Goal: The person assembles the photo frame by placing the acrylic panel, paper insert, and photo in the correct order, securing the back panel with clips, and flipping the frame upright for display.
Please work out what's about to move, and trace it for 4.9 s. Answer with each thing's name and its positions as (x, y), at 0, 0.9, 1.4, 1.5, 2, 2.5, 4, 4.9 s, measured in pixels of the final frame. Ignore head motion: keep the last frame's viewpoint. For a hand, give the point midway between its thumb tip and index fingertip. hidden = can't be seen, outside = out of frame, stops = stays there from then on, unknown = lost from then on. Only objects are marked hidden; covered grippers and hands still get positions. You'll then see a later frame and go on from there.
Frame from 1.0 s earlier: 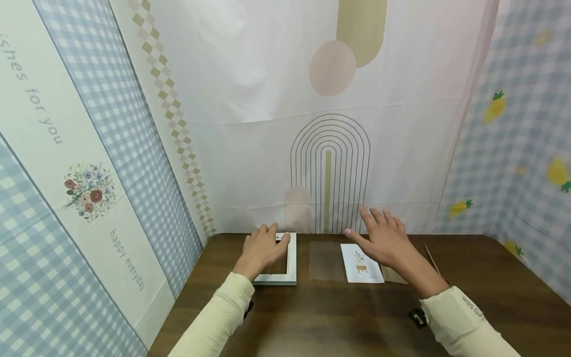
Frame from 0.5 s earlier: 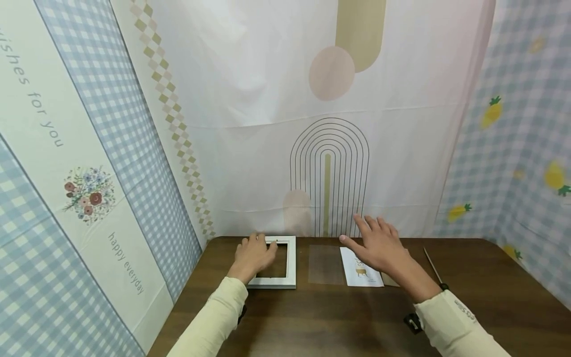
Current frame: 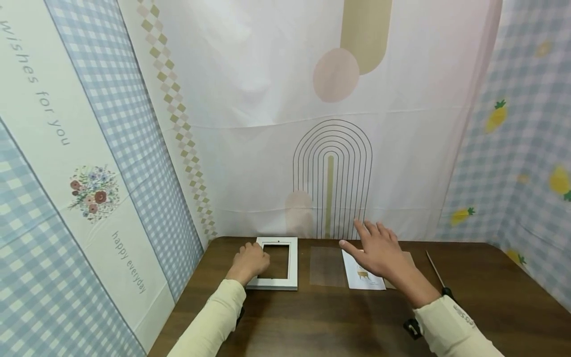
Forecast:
left hand: (263, 252) (257, 267) (256, 264) (255, 265) stops
right hand: (350, 231) (346, 237) (345, 240) (345, 241) (343, 245) (342, 248) (337, 253) (335, 258)

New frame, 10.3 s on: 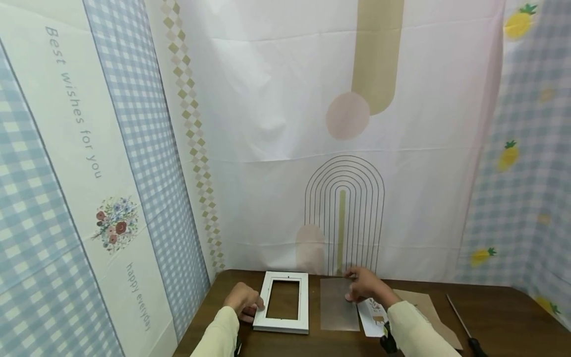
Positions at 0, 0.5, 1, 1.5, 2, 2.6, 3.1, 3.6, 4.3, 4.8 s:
clear acrylic panel: (339, 303) (334, 299) (326, 296) (320, 296) (316, 295) (310, 295) (305, 295) (300, 295) (296, 296) (291, 297)
right hand: (347, 286) (345, 278) (337, 277) (331, 278) (328, 279) (324, 280) (319, 280) (314, 279) (309, 279) (306, 279)

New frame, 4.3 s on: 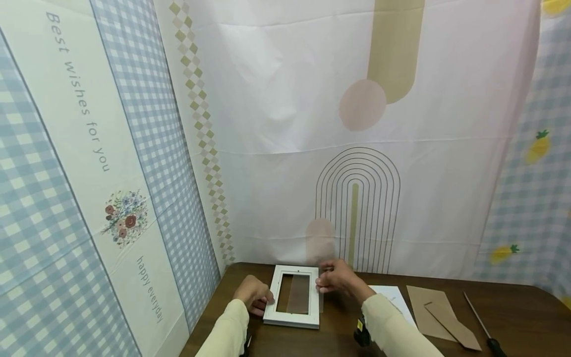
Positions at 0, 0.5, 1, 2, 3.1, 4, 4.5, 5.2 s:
clear acrylic panel: (306, 292) (301, 292) (297, 292) stops
right hand: (320, 274) (317, 274) (314, 275) (310, 274) (307, 274) (306, 276) (307, 279) (310, 282)

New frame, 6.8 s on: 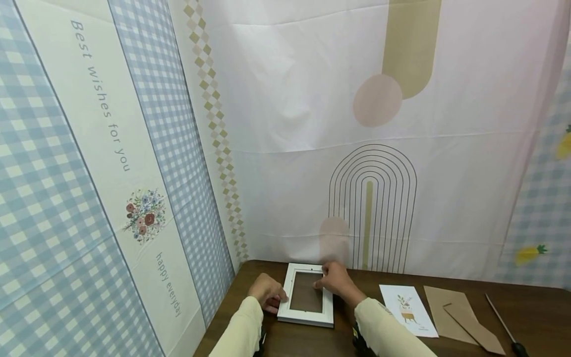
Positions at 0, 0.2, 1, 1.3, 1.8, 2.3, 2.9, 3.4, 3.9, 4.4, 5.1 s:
right hand: (322, 280) (322, 280) (322, 276) (329, 278) (335, 276) (343, 275) (346, 281) (352, 281) (357, 285) (364, 286) (374, 289)

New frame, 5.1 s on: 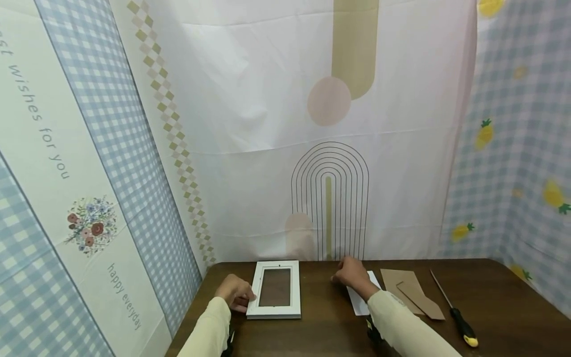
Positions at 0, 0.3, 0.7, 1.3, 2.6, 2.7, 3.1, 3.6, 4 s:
right hand: (338, 277) (343, 278) (346, 280) (351, 279) (350, 287) (350, 286) (352, 279) (349, 266) (348, 268)

